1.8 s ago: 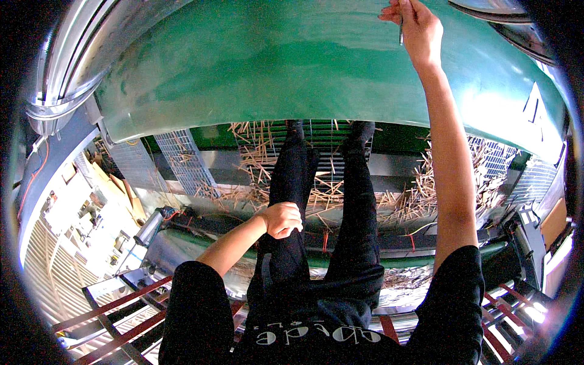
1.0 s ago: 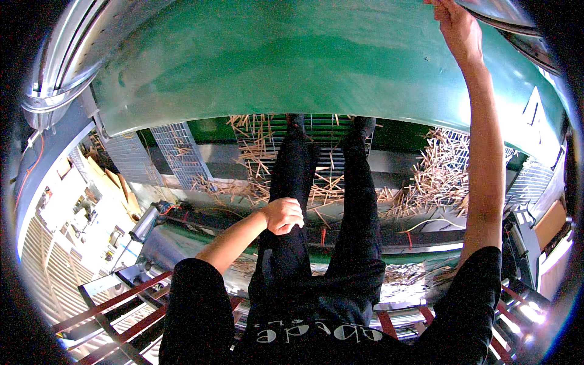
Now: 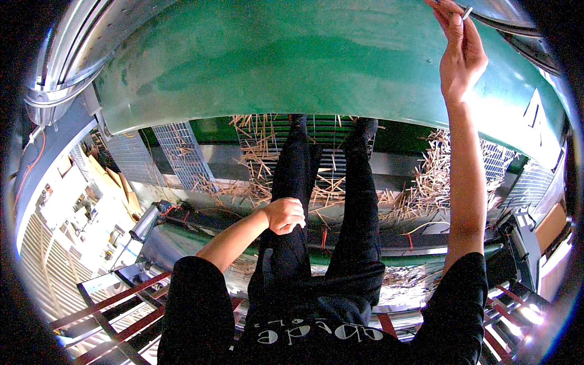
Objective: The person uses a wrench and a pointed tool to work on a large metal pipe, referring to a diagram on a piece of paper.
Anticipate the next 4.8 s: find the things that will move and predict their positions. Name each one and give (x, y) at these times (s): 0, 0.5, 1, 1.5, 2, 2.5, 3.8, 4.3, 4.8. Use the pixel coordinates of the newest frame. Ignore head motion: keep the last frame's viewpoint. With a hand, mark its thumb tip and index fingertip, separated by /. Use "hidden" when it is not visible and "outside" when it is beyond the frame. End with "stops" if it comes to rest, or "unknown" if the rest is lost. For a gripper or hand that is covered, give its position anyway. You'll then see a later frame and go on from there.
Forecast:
metal L-shaped hex key: (456, 10) (460, 11) (448, 25) (478, 26) (485, 27) (479, 19) (472, 20) (469, 19) (473, 12)
left hand: (295, 226)/(301, 226) (295, 226)/(301, 226) (295, 225)/(300, 227) (294, 226)/(300, 226) (294, 226)/(300, 227) (295, 225)/(302, 227) (294, 224)/(302, 225) (303, 224)/(307, 224) (311, 219)/(313, 219)
right hand: (459, 15)/(444, 4) (467, 25)/(457, 13) (434, 15)/outside (479, 31)/(461, 15) (494, 39)/(476, 20) (485, 26)/(475, 10) (481, 26)/(479, 12) (472, 36)/(467, 17) (487, 26)/(474, 16)

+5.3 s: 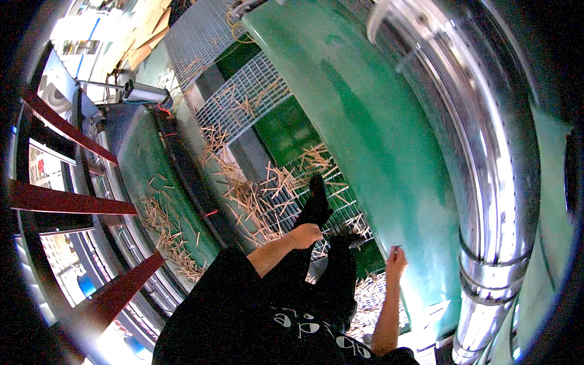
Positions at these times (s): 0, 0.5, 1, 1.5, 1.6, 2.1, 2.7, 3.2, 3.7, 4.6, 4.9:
metal L-shaped hex key: (397, 249) (375, 201) (391, 155) (348, 114) (330, 110) (341, 101) (374, 77) (374, 69) (369, 70) (380, 74) (384, 76)
left hand: (312, 242)/(316, 239) (272, 222)/(273, 216) (255, 170)/(253, 176) (243, 115)/(242, 107) (243, 118)/(245, 107) (231, 134)/(227, 109) (219, 132)/(217, 109) (220, 130)/(218, 107) (277, 89)/(289, 78) (384, 75)/(382, 72) (372, 81)/(373, 87)
right hand: (392, 248)/(392, 249) (369, 203)/(373, 208) (387, 150)/(391, 158) (348, 110)/(349, 116) (328, 102)/(329, 106) (349, 89)/(345, 92) (386, 69)/(380, 70) (390, 68)/(384, 66) (386, 70)/(371, 67) (370, 79)/(365, 85) (382, 78)/(382, 82)

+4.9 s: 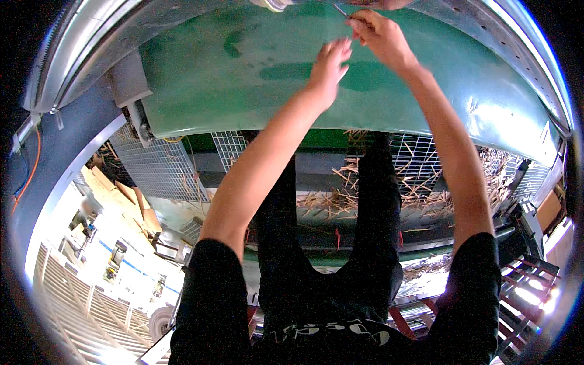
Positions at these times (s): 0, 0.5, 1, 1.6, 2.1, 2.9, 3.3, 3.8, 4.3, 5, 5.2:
metal L-shaped hex key: (347, 16) (368, 38) (331, 20) (369, 46) (336, 30) hidden hidden (372, 18) (353, 43) (328, 24) (320, 22)
left hand: (348, 42)/(350, 40) (281, 231)/(284, 232) (275, 230)/(280, 233) (295, 189)/(298, 188) (308, 192)/(310, 192) (372, 26)/(361, 26) (348, 16)/(338, 16) (371, 60)/(371, 46) (284, 234)/(287, 236) stops
right hand: (352, 24)/(353, 24) (363, 34)/(358, 36) (355, 5)/(342, 9) (368, 34)/(360, 35) (353, 12)/(342, 17) (329, 33)/(326, 31) (312, 19)/(307, 25) (369, 23)/(371, 28) (343, 36)/(344, 38) outside/(332, 11) outside/(324, 9)

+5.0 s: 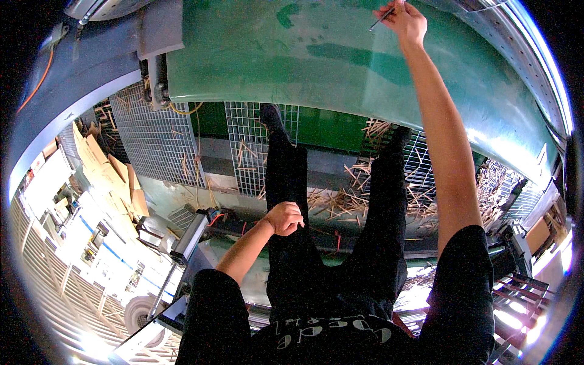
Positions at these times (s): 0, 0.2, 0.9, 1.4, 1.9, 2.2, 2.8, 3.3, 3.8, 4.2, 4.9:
metal L-shaped hex key: (383, 17) (378, 14) (372, 10) (408, 17) (421, 36) (397, 24) (418, 31) (438, 40) (467, 30) (456, 21) (449, 33)
right hand: outside/(389, 7) outside/(383, 4) outside/(384, 3) (411, 6)/(410, 16) (428, 16)/(420, 23) (420, 10)/(410, 13) (434, 21)/(435, 19) (445, 31)/(440, 28) (465, 34)/(461, 25) (451, 19)/(448, 14) (446, 34)/(447, 17)

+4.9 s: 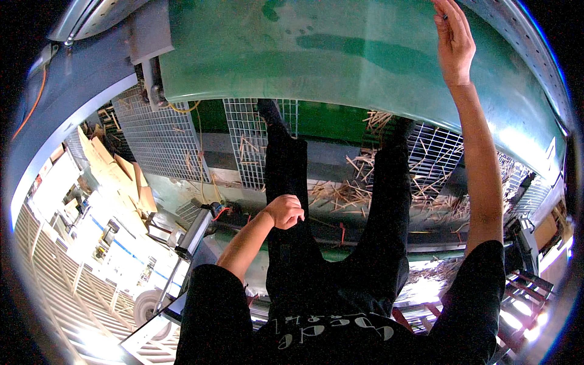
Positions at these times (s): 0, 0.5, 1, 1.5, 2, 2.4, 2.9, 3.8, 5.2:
metal L-shaped hex key: (443, 15) outside outside (439, 15) outside outside outside outside outside
right hand: (440, 16)/outside outside (466, 20)/outside (440, 14)/(426, 4) (446, 8)/outside outside (422, 1)/outside outside outside

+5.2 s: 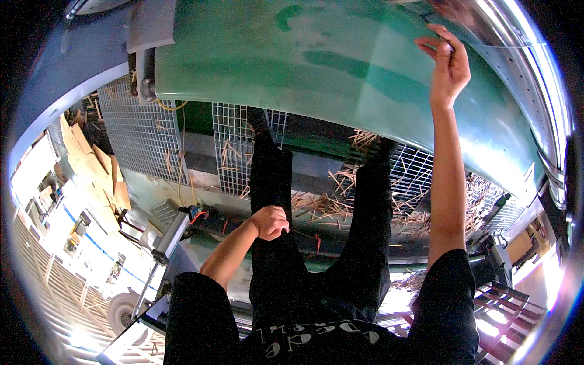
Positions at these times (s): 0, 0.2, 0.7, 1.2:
metal L-shaped hex key: (441, 38) (441, 35) (415, 10) (422, 15)
right hand: (443, 42)/(442, 28) (437, 32)/(436, 25) (400, 42)/(397, 34) (422, 18)/(411, 19)

